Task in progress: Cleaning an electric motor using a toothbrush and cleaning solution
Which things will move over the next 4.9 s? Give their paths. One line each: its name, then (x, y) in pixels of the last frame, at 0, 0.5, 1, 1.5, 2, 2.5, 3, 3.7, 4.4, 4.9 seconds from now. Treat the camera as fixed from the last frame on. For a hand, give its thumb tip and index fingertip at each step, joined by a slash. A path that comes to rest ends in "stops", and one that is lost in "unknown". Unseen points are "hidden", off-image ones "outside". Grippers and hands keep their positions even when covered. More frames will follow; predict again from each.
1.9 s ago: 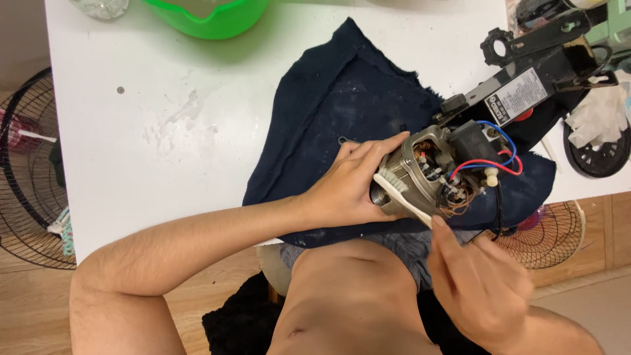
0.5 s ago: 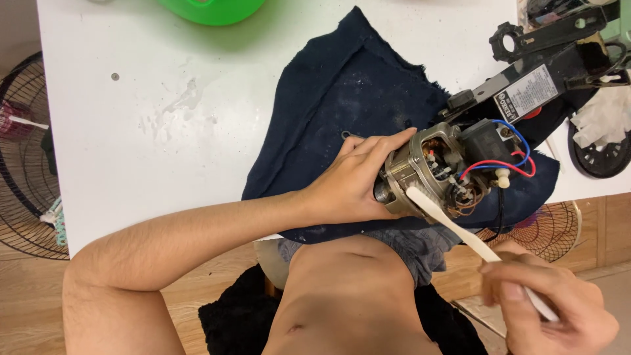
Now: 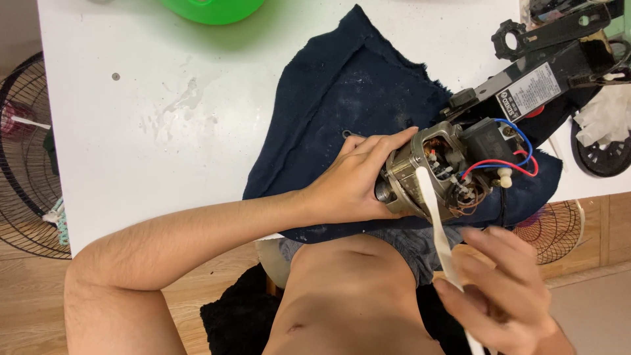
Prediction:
white toothbrush: (447, 258) (425, 233) (440, 246) (449, 263) (420, 222) (460, 267) (424, 223) (435, 222) (437, 237) (461, 259)
right hand: (438, 277)/(436, 279) (431, 264)/(425, 263) (447, 286)/(445, 276) (440, 312)/(449, 289) (425, 275)/(429, 260) (450, 323)/(454, 286) (423, 288)/(425, 256) (430, 280)/(435, 256) (428, 277)/(429, 254) (441, 303)/(447, 275)

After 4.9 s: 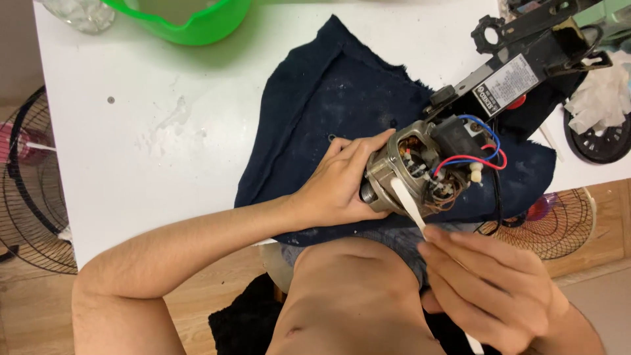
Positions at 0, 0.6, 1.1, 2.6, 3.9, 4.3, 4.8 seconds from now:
white toothbrush: (434, 251) (415, 239) (395, 233) (378, 225) (397, 220) (398, 226) (421, 237)
right hand: (416, 295)/(422, 267) (394, 284)/(403, 256) (378, 281)/(390, 254) (362, 273)/(372, 239) (377, 273)/(384, 243) (384, 274)/(392, 246) (397, 286)/(401, 261)

